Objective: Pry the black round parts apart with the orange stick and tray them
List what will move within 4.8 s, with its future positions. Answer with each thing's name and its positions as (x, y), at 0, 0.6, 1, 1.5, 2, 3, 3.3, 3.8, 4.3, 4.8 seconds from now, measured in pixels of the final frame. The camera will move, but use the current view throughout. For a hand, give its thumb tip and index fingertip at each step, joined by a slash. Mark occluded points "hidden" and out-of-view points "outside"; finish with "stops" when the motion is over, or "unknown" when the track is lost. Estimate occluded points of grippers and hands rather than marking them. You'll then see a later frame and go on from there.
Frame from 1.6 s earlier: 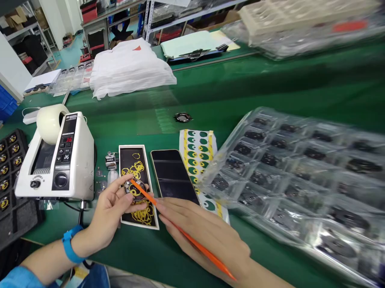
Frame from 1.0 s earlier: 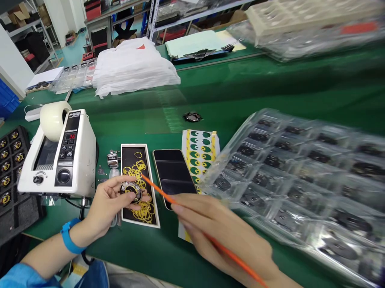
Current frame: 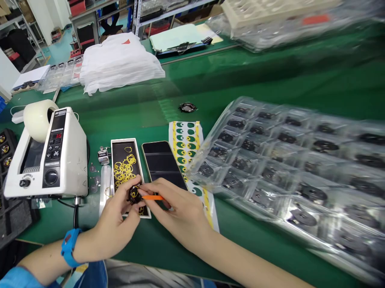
orange pry stick: (154, 198) (184, 192) (169, 200) (362, 173) (306, 176) (178, 180) (168, 183) (163, 187) (155, 190) (151, 193)
black round part: (135, 194) (119, 179) (110, 183) (117, 184) (128, 190) (133, 193) stops
thin black cover plate: hidden hidden hidden hidden hidden (148, 192) (139, 189) (137, 192) stops
yellow rubber band: (135, 193) (150, 194) hidden hidden hidden hidden hidden hidden hidden hidden
left hand: (136, 204)/(141, 178) (122, 185)/(123, 170) (118, 179)/(112, 177) (112, 176)/(118, 178) (134, 192)/(138, 182) (137, 201)/(140, 181) (134, 197)/(139, 178) (136, 200)/(143, 179) (142, 195)/(141, 182) (143, 196)/(141, 182)
right hand: (147, 190)/(140, 193) (149, 192)/(162, 205) (169, 198)/(157, 200) (321, 174)/(339, 184) unknown

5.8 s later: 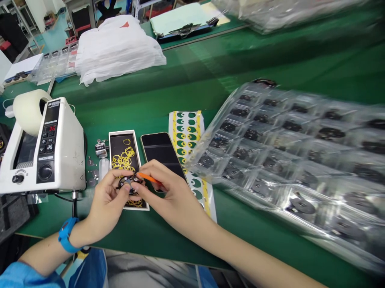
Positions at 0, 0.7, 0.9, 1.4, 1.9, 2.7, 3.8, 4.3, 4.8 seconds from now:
orange pry stick: (150, 178) (161, 216) (166, 213) (162, 202) (162, 202) (156, 213) (161, 207) (161, 204) (162, 203)
black round part: (129, 185) (124, 195) (123, 188) (131, 191) (130, 192) (123, 196) (130, 192) stops
left hand: (138, 183)/(132, 176) (127, 191)/(130, 192) (133, 192)/(122, 188) (137, 189)/(137, 178) (131, 193)/(139, 182) (135, 196)/(127, 191) (132, 195)/(137, 184) stops
right hand: (135, 180)/(136, 187) (143, 202)/(132, 197) (141, 198)/(133, 196) (142, 189)/(137, 187) (139, 195)/(134, 190) (141, 192)/(135, 200) (141, 195)/(135, 192) stops

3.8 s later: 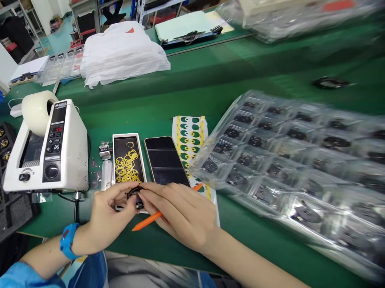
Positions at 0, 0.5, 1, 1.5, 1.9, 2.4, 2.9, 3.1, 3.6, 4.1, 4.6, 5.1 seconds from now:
orange pry stick: (167, 210) (166, 207) (167, 207) (169, 222) (169, 215) (168, 211) (160, 205) (168, 200) (182, 197) (199, 193) (187, 189) (190, 189)
black round part: (135, 194) (134, 194) (135, 195) (128, 201) (129, 200) (131, 189) (135, 197) (134, 190) (142, 192) (151, 194) (145, 189) (144, 189)
left hand: (136, 197)/(141, 187) (135, 197)/(140, 186) (136, 197)/(140, 188) (140, 200)/(134, 194) (146, 204)/(138, 195) (136, 184)/(133, 187) (142, 193)/(132, 205) (132, 192)/(138, 193) (74, 209)/(88, 202) (40, 209)/(49, 220) (142, 198)/(135, 216) (141, 197)/(135, 211)
right hand: (146, 198)/(140, 194) (147, 197)/(139, 193) (147, 197)/(140, 195) (147, 196)/(144, 205) (143, 198)/(156, 219) (143, 192)/(153, 209) (143, 194)/(150, 208) (141, 191)/(145, 196) unknown

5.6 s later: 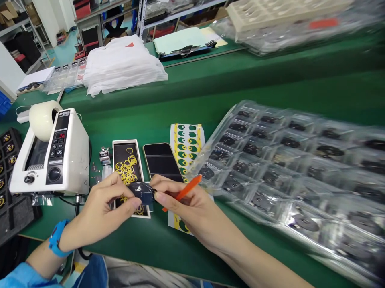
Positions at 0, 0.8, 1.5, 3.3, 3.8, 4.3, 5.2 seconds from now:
orange pry stick: (183, 192) (181, 192) (183, 193) hidden (170, 183) (187, 175) (180, 205)
black round part: (141, 192) (139, 192) (139, 194) hidden (150, 108) stops
black round part: hidden hidden hidden hidden hidden (84, 240) (124, 182)
left hand: (137, 197)/(134, 211) (135, 194)/(128, 209) (124, 186)/(125, 190) outside outside (46, 222)/(42, 207) (117, 178)/(128, 169)

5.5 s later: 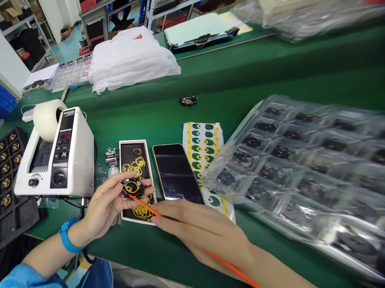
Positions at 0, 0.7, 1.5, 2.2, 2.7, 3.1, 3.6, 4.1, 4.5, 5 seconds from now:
orange pry stick: (196, 243) (199, 236) (174, 238) (225, 232) (171, 236) (168, 214) (196, 241) (189, 209) outside outside
black round part: (133, 188) (139, 192) (138, 194) (134, 204) (140, 199) (144, 204) (132, 189) (113, 177) (120, 191) (126, 190)
yellow rubber band: (132, 187) (139, 193) (138, 195) (132, 201) (139, 199) (144, 203) (163, 215) hidden hidden hidden
left hand: (125, 183)/(137, 174) (138, 196)/(142, 178) (137, 197)/(146, 181) (148, 207)/(143, 200) (148, 207)/(146, 190) (147, 217)/(153, 192) (137, 201)/(136, 181) (122, 183)/(114, 168) (123, 189)/(121, 185) (126, 189)/(129, 184)
right hand: (173, 224)/(147, 224) (165, 209)/(152, 206) (164, 223)/(144, 212) (191, 202)/(172, 195) (159, 208)/(152, 207) (157, 199)/(152, 204) (165, 211)/(168, 226) (175, 194)/(167, 197) outside (368, 147)/outside

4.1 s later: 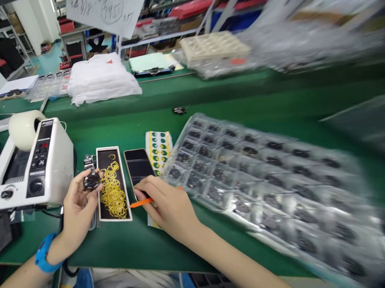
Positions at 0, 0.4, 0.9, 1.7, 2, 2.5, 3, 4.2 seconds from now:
orange pry stick: (150, 200) (268, 137) (258, 141) (135, 186) (143, 203) (146, 186) (143, 186) (137, 189)
black round part: (91, 181) (98, 193) (102, 191) (114, 199) (124, 216) (115, 195) (117, 196) (119, 196)
thin black cover plate: hidden hidden hidden (117, 198) (125, 214) (127, 197) (121, 196) (120, 197)
left hand: (99, 185)/(92, 172) (100, 190)/(99, 187) (102, 190)/(106, 186) (122, 206)/(122, 216) (127, 225)/(130, 230) (119, 207)/(122, 178) (119, 206)/(122, 183) (121, 201)/(125, 187)
right hand: (140, 189)/(136, 193) (257, 135)/(265, 141) (244, 148)/(256, 155) (116, 192)/(118, 198) (118, 220)/(118, 227) (125, 193)/(134, 202) (123, 193)/(126, 201) (124, 191)/(125, 200)

